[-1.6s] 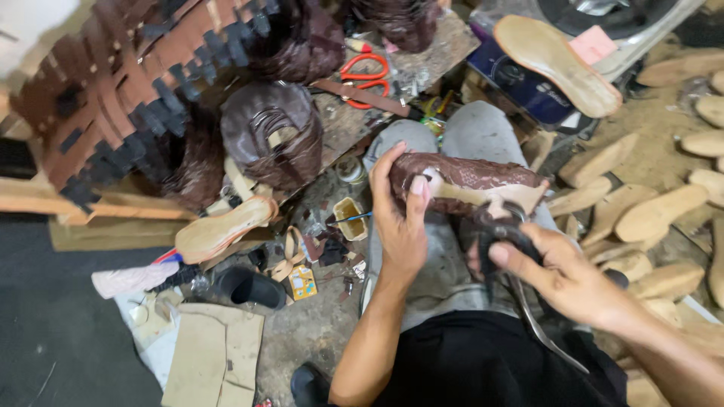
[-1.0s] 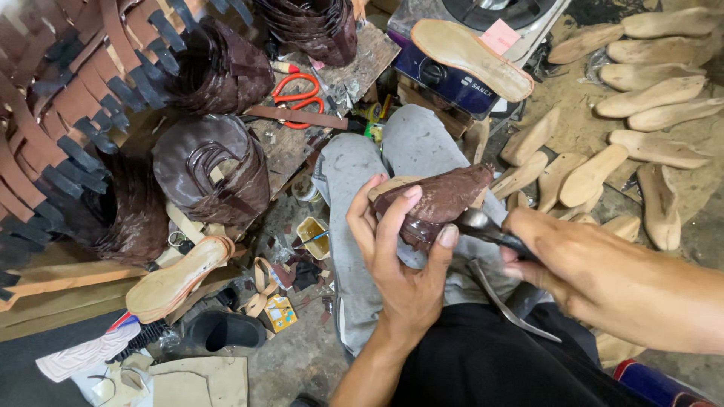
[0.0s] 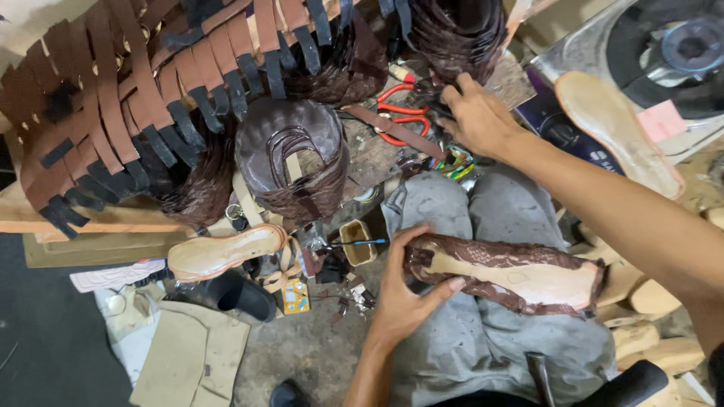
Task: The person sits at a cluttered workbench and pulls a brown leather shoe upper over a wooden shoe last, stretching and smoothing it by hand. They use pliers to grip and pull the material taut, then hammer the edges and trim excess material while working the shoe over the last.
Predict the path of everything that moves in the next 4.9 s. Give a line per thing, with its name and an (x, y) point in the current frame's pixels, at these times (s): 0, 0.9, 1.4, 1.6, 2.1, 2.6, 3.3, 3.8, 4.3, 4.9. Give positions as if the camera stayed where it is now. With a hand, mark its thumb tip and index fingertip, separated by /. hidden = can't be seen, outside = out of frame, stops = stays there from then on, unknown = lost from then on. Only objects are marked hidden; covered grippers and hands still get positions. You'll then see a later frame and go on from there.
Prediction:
wooden last with brown leather upper: (506, 276) (503, 225) (500, 224) (501, 225) (500, 226) (497, 229) (498, 232) (497, 234) (498, 234) (504, 253)
left hand: (455, 281)/(421, 230) (439, 246)/(411, 186) (434, 251)/(413, 191) (429, 250)/(414, 195) (433, 262)/(428, 205) (433, 264)/(436, 210) (437, 267)/(433, 215) (436, 269)/(430, 222) (432, 266)/(428, 216) (452, 270)/(437, 233)
right hand: (438, 123)/(445, 98) (479, 255)/(463, 196) (472, 256)/(453, 200) (472, 257)/(455, 203) (471, 260)/(453, 208) (474, 260)/(455, 208) (474, 262)/(454, 209) (475, 264)/(454, 211) (476, 263)/(455, 206) (440, 232)/(433, 222)

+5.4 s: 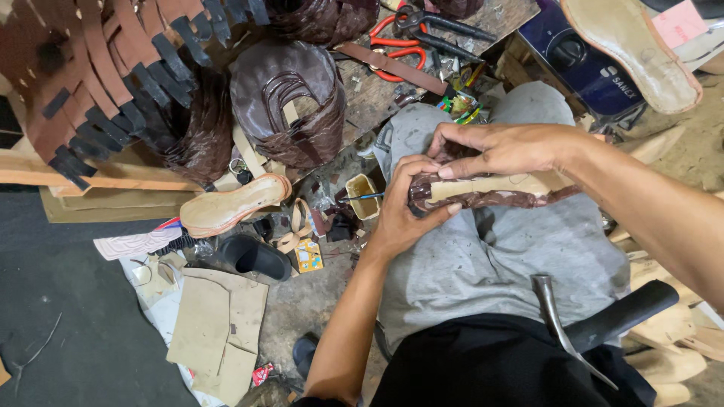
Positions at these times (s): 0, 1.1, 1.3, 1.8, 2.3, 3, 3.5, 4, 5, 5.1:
wooden last with brown leather upper: (502, 183) (508, 191) (512, 172) (501, 167) (506, 162) (517, 148) (517, 151) (513, 149) stops
cobbler's hammer with curved metal head: (563, 338) (563, 338) (563, 338) (563, 338) (563, 338) (649, 220) (610, 249) (620, 216) (483, 179) (532, 193)
left hand: (457, 207)/(435, 168) (458, 219)/(436, 179) (455, 211)/(432, 169) (440, 200)/(413, 164) (441, 192)/(416, 151) (473, 173)/(428, 132) (471, 179)/(426, 138) (468, 174)/(421, 139) (458, 176)/(418, 139) (459, 173)/(417, 139)
right hand: (439, 179)/(437, 162) (440, 200)/(438, 164) (436, 193)/(437, 158) (456, 112)/(443, 105) (593, 205)/(590, 189) (582, 295)/(578, 248) (532, 257)/(528, 231) (513, 258)/(513, 238) (472, 207)/(486, 186) (500, 219)/(510, 200)

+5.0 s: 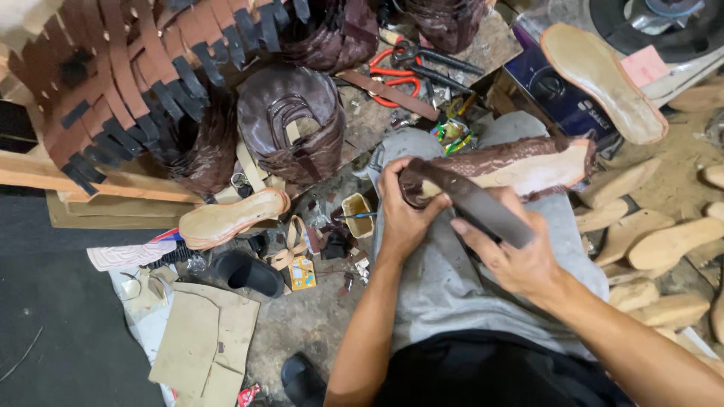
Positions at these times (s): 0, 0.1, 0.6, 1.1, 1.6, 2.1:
cobbler's hammer with curved metal head: (472, 200) (517, 213) (480, 197) (534, 224) (498, 200) (553, 261)
right hand: (461, 226)/(475, 207) (487, 236)/(496, 219) (471, 218)/(483, 213) (480, 225)/(490, 224) (486, 226)/(496, 211) (544, 279)/(549, 264)

